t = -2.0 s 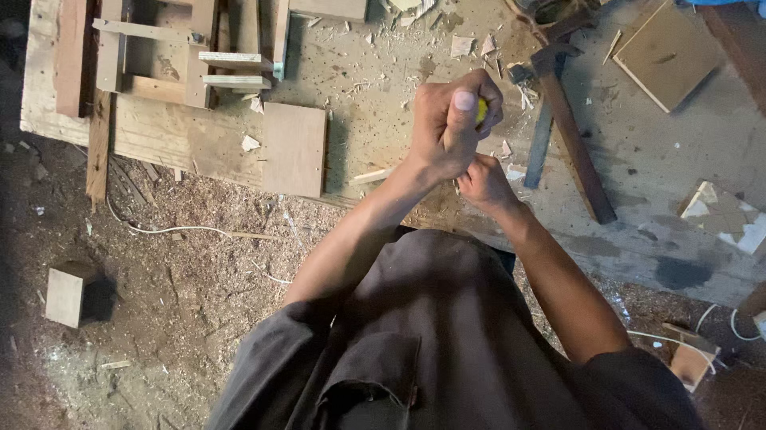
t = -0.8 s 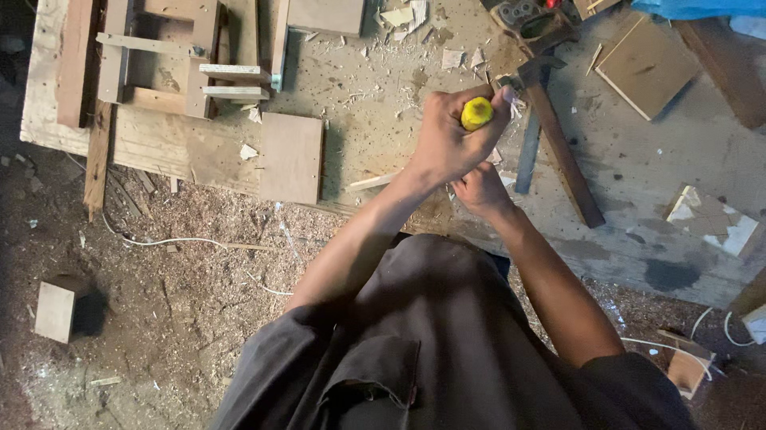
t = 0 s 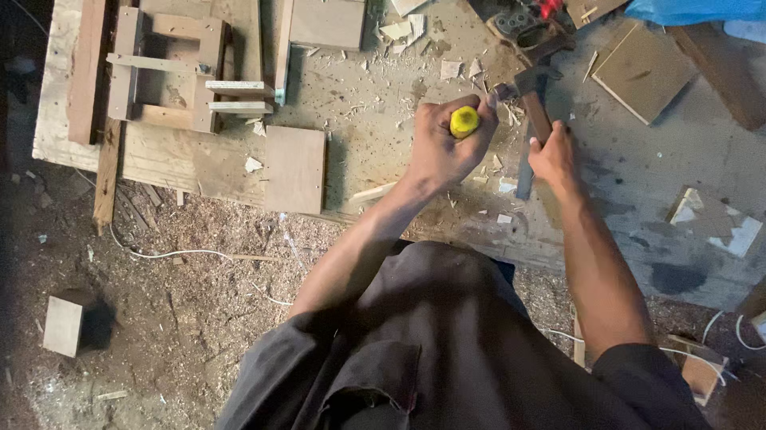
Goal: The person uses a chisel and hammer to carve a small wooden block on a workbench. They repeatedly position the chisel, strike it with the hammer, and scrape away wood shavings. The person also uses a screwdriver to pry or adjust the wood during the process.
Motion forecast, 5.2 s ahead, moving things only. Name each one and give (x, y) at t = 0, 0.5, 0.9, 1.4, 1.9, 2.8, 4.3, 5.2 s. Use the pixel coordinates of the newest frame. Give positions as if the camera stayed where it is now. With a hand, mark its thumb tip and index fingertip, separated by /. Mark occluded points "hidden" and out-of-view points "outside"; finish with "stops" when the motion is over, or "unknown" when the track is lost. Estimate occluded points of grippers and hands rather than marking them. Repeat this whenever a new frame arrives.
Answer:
yellow-handled chisel: (464, 122) (467, 123) (467, 129) (471, 135) (473, 132) (468, 136) (445, 131) (443, 130)
claw hammer with wooden handle: (545, 134) (651, 63) (583, 124) (608, 129) (643, 138) (594, 136) (501, 179) (501, 179)
left hand: (493, 102)/(476, 134) (495, 102)/(478, 137) (496, 132)/(490, 139) (492, 132)/(487, 148) (500, 125)/(485, 143) (495, 133)/(495, 140) (473, 114)/(453, 141) (474, 117)/(449, 142)
right hand: (531, 140)/(554, 123) (624, 74)/(669, 29) (618, 165)/(638, 114) (640, 171)/(653, 124) (633, 171)/(654, 119) (643, 183)/(657, 138) (437, 178)/(442, 175) (437, 182)/(444, 177)

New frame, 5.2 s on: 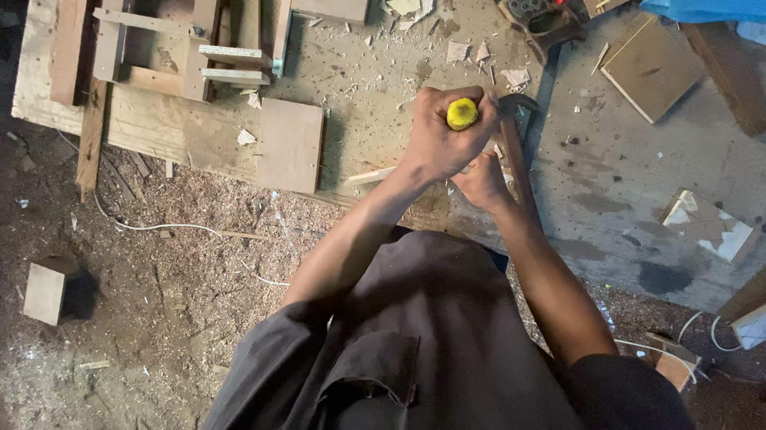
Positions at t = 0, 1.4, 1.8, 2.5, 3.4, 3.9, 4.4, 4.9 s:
yellow-handled chisel: (461, 113) (484, 120) (489, 122) (484, 119) (491, 114) (487, 121) (484, 120) (483, 135)
claw hammer with wooden handle: (518, 165) (518, 165) (518, 165) (532, 162) (712, 83) (676, 134) (632, 129) (608, 145)
small pale wooden block with chipped white edge: (375, 176) (381, 178) (383, 178) (382, 198) stops
left hand: (495, 102)/(466, 128) (515, 106)/(494, 127) (521, 109)/(504, 131) (513, 103)/(491, 130) (521, 99)/(500, 127) (517, 110)/(506, 136) (510, 120)/(502, 132) (506, 134)/(498, 144)
right hand: (443, 168)/(450, 163) (446, 159)/(454, 148) (446, 159)/(455, 142) (476, 150)/(499, 123) (682, 88)/(720, 41) (651, 133)/(667, 78) (629, 152)/(619, 116) (622, 168)/(623, 126)

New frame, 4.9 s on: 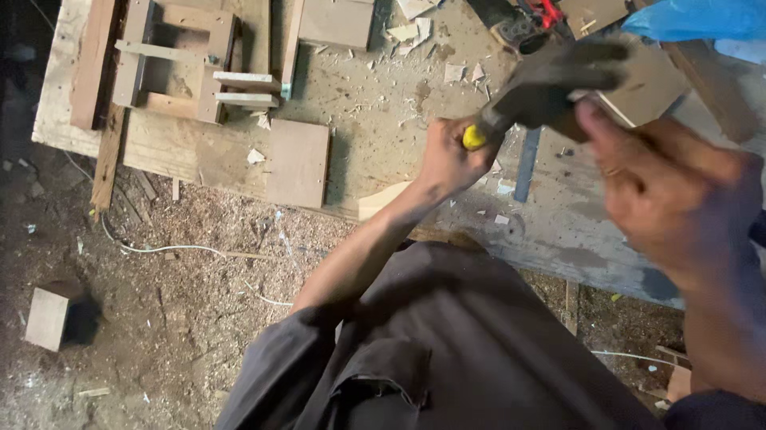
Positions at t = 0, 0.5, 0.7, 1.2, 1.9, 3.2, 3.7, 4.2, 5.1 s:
yellow-handled chisel: (473, 137) (449, 157) (429, 178) (480, 154) (498, 174) (497, 188) (506, 186) (551, 155) (466, 115)
claw hammer with wooden handle: (574, 119) (600, 125) (540, 146) (537, 195) stops
small pale wooden block with chipped white edge: (383, 201) (383, 201) (383, 201) (383, 201) (410, 174) (408, 168) (414, 183) (445, 161) (443, 148)
left hand: (494, 135)/(487, 145) (461, 156)/(457, 154) (448, 160)/(438, 169) (455, 203)/(488, 196) (423, 209)/(376, 155) (421, 208)/(390, 151) (435, 203)/(416, 135) (435, 149)/(421, 138) (433, 141)/(440, 124)
right hand: (599, 155)/(595, 115) (582, 128)/(603, 96) (523, 156)/(544, 147) (488, 159)/(470, 166) (499, 188)/(500, 182) (518, 210)/(515, 198) (530, 200)/(530, 192) (609, 157)/(591, 154) (479, 113)/(484, 103)

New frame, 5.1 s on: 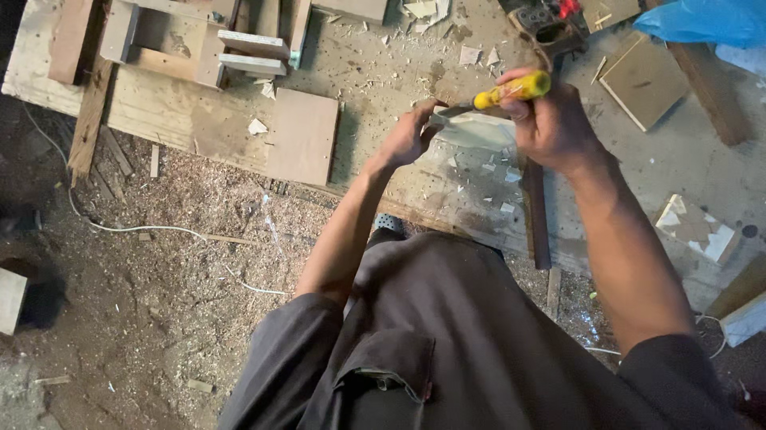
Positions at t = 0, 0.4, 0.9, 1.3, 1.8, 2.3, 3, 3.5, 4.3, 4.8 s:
yellow-handled chisel: (488, 99) (482, 111) (501, 102) (507, 122) (446, 187) (462, 181) (450, 162) (455, 163) (452, 163) (468, 174)
small pale wooden block with chipped white edge: (469, 131) (466, 131) (461, 143) (442, 156) (406, 164) (413, 160) (413, 153) (417, 154) (418, 154) (406, 132)
left hand: (439, 126)/(448, 109) (440, 128)/(448, 109) (421, 135)/(427, 117) (429, 155)/(384, 120) (400, 160)/(379, 105) (409, 145)/(397, 111) (404, 141)/(394, 110) (410, 143)/(402, 111) (411, 144)/(404, 112) (393, 123)/(376, 101)
right hand: (503, 97)/(507, 87) (480, 120)/(488, 99) (520, 90)/(519, 84) (552, 117)/(535, 129) (460, 208)/(469, 190) (471, 197)/(468, 170) (455, 187)/(452, 163) (465, 190)/(455, 162) (455, 184)/(455, 157) (472, 198)/(471, 173)

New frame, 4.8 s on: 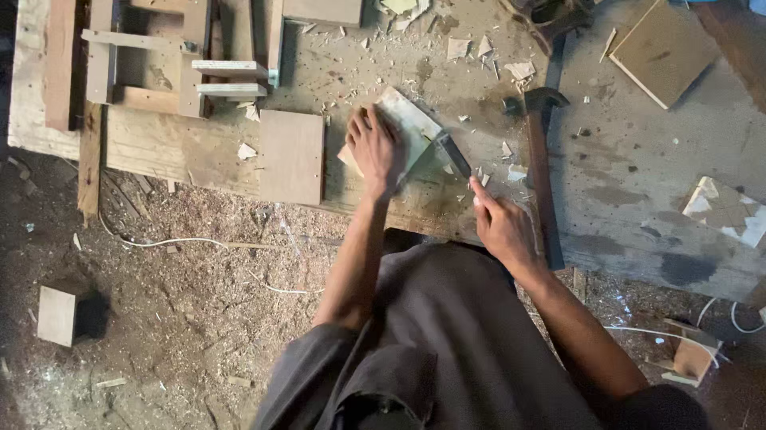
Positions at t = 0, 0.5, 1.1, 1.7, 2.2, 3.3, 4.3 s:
yellow-handled chisel: (468, 176) (454, 169) (449, 154) (445, 147) (443, 136) (461, 144) (464, 141)
small pale wooden block with chipped white edge: (400, 135) (401, 138) (403, 129) (404, 123) (412, 121) (409, 127) (413, 131)
left hand: (387, 124)/(367, 102) (398, 122)/(390, 100) (399, 122)/(384, 97) (391, 112)/(374, 92) (404, 116)/(387, 96) stops
right hand: (474, 201)/(471, 175) (463, 192)/(459, 169) (458, 186)/(456, 161) (451, 179)/(450, 154) (447, 167)/(444, 143) (474, 172)/(457, 138) (482, 163)/(457, 133)

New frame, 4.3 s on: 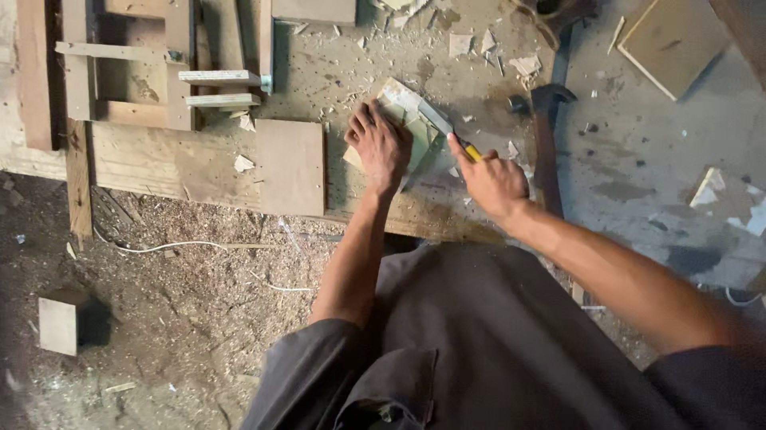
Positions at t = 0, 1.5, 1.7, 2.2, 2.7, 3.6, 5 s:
yellow-handled chisel: (458, 141) (465, 145) (476, 128) (474, 154) (451, 166) (448, 161) (380, 65)
claw hammer with wooden handle: (547, 161) (547, 161) (547, 161) (547, 161) (553, 174) (554, 285) (608, 213)
small pale wooden block with chipped white edge: (403, 131) (398, 125) (400, 129) (388, 127) stops
left hand: (395, 121)/(370, 98) (388, 110)/(385, 88) (385, 111)/(387, 80) (503, 155)/(507, 133) (489, 205)/(478, 193) (479, 169)/(477, 164) (405, 36)/(400, 67)
right hand: (478, 163)/(451, 132) (480, 167)/(492, 143) (484, 139)/(502, 122) (475, 162)/(485, 147) (526, 142)/(534, 137) (518, 253)/(522, 244) (566, 202)/(572, 215)

